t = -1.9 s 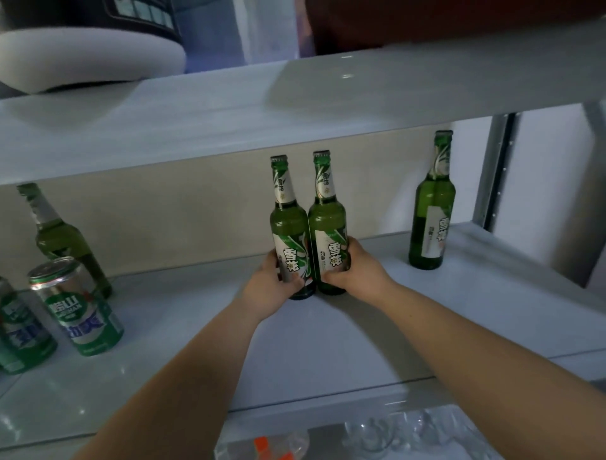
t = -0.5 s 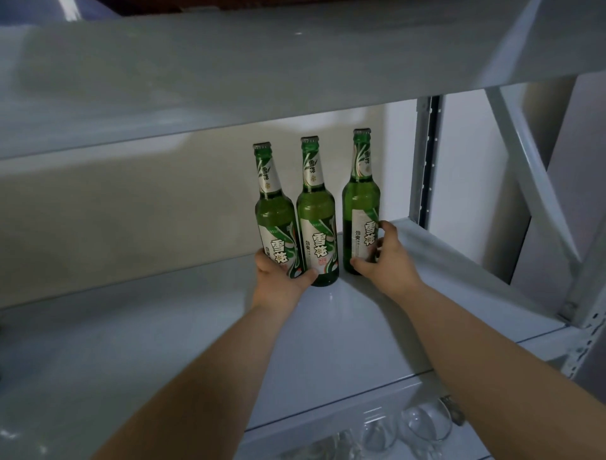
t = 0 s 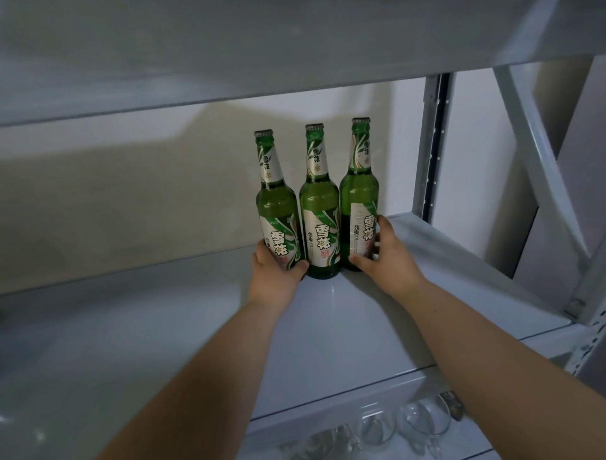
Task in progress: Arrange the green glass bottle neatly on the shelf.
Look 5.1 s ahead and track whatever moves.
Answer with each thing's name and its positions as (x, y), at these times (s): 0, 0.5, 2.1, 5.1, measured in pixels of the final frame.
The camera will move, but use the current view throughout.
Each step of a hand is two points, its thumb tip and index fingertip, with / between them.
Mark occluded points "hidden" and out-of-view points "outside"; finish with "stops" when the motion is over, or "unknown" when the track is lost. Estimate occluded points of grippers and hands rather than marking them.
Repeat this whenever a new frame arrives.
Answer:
green glass beer bottle: (278, 212) (280, 211) (252, 234) (252, 234)
green glass beer bottle: (359, 202) (357, 201) (319, 193) (319, 193)
green glass beer bottle: outside outside outside (88, 237)
green glass beer bottle: hidden hidden outside (38, 246)
left hand: (305, 262)/(273, 241) (306, 264)/(277, 241) (71, 339)/(11, 274) (24, 187)/(27, 181)
right hand: (349, 256)/(365, 218) (350, 255)/(367, 212) (107, 333)/(94, 252) (57, 193)/(77, 178)

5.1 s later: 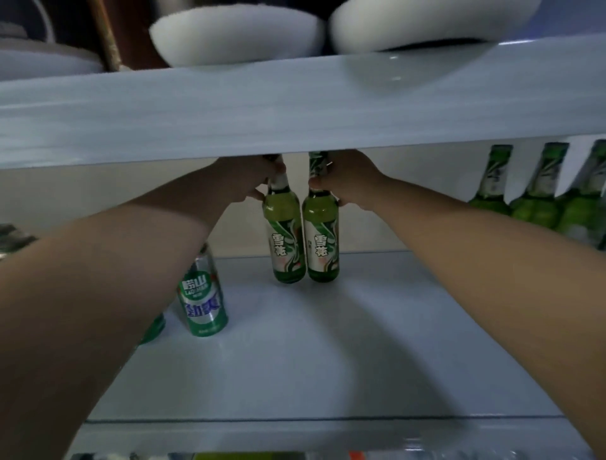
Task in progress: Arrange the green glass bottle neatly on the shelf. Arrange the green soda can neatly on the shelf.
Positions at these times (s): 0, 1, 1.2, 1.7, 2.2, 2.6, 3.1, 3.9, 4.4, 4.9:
green glass beer bottle: (321, 223) (426, 235) (430, 233) (442, 231) (442, 231) (445, 238) stops
green glass beer bottle: (283, 225) (385, 235) (385, 233) (402, 233) (402, 232) (402, 239) stops
left hand: (281, 176)/(284, 172) (398, 200)/(391, 183) (395, 252)/(381, 200) (415, 256)/(391, 205) (416, 254)/(390, 206) (414, 260)/(373, 215) (305, 314)/(285, 253) outside outside outside
right hand: (309, 184)/(317, 173) (424, 193)/(446, 138) (430, 199)/(436, 136) (464, 187)/(453, 144) (467, 183)/(451, 150) (444, 215)/(445, 157) (327, 308)/(329, 242) outside outside outside

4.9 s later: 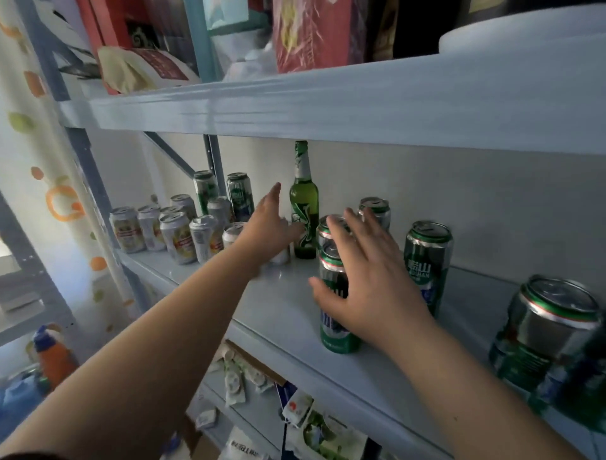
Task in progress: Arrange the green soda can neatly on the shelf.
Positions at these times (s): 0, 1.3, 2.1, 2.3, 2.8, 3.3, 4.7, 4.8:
green glass beer bottle: (304, 204) (294, 225) (258, 356) (318, 397) outside hidden outside outside
left hand: (303, 223)/(277, 181) (301, 236)/(284, 205) (286, 346)/(248, 294) (356, 402)/(303, 323) outside/(601, 425) unknown
right hand: (313, 275)/(330, 212) (303, 262)/(320, 217) outside/(295, 349) outside/(341, 377) outside unknown

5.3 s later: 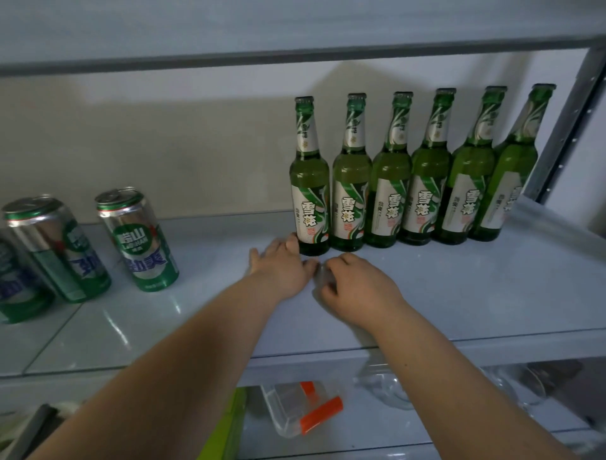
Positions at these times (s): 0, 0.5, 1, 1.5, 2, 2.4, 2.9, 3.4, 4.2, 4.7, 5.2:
green and silver can: (137, 239) (137, 239) (137, 239) (168, 235) (229, 220) (256, 215) (262, 211) (264, 211) (259, 213) stops
green and silver can: (59, 249) (59, 249) (59, 249) (116, 239) (187, 219) (218, 214) (235, 213) (236, 211) (149, 199) stops
green and silver can: (17, 283) (17, 283) (17, 283) (17, 283) (17, 283) (17, 283) (17, 283) (17, 283) (17, 283) (17, 283) outside
left hand: (314, 256)/(294, 236) (210, 318)/(191, 263) (49, 244)/outside (106, 231)/(101, 195) (185, 216)/(184, 179) (219, 221)/(197, 171) (239, 245)/(223, 205) (244, 249)/(229, 206) outside outside outside
right hand: (323, 284)/(330, 274) (229, 303)/(224, 242) (108, 240)/(120, 178) (143, 234)/(148, 189) (223, 213)/(223, 178) (257, 204)/(255, 172) (265, 204)/(268, 172) (268, 207)/(273, 172) (35, 295)/(10, 219) outside outside

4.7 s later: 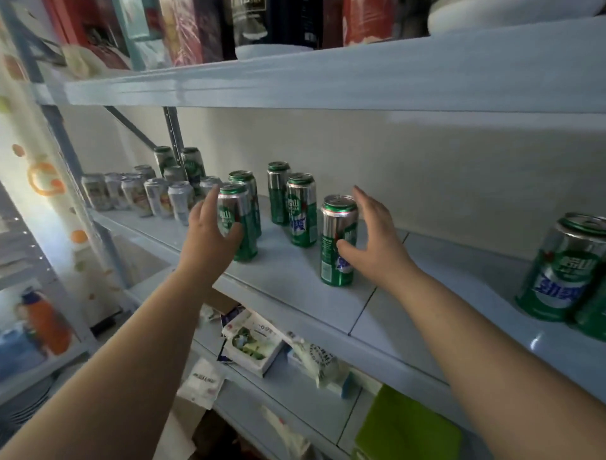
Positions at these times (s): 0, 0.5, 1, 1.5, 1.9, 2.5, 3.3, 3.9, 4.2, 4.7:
green and silver can: (338, 240) (325, 239) (379, 246) (483, 262) (499, 257) (507, 254) (509, 252) stops
green and silver can: (238, 223) (238, 224) (330, 238) (438, 245) (452, 244) (458, 243) stops
left hand: (239, 225)/(215, 184) (233, 219)/(229, 190) (335, 232)/(326, 200) (446, 242)/(441, 202) (453, 262)/(439, 201) (450, 274)/(440, 228) (455, 276)/(443, 229) (428, 266)/(422, 221) (357, 271)/(348, 225) (260, 238)/(249, 201)
right hand: (339, 242)/(354, 187) (313, 232)/(325, 199) (370, 236)/(377, 203) (473, 249)/(486, 216) (495, 250)/(518, 214) (500, 261)/(545, 212) (505, 262)/(545, 216) (452, 276)/(465, 221) (379, 277)/(383, 217) (299, 238)/(307, 193)

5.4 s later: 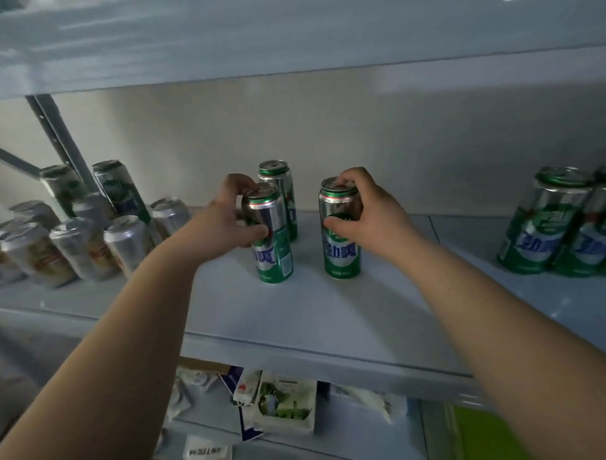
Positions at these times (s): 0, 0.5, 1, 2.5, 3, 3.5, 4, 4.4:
green and silver can: (341, 229) (427, 230) (488, 223) (487, 217) stops
green and silver can: (269, 234) (382, 226) (441, 220) (451, 214) stops
green and silver can: (278, 190) (278, 190) (278, 190) (278, 190) (278, 190) (278, 190) (298, 206) (368, 215)
left hand: (265, 231)/(257, 191) (390, 222)/(377, 183) (452, 214)/(444, 176) (430, 246)/(407, 191) (321, 289)/(289, 234) (229, 236)/(211, 187) (286, 234)/(277, 202) (374, 256)/(362, 230)
right hand: (327, 221)/(338, 184) (420, 224)/(425, 182) (507, 202)/(501, 172) (450, 247)/(459, 187) (335, 289)/(323, 223) (278, 209)/(286, 153) (289, 195)/(291, 168) (361, 197)/(372, 170)

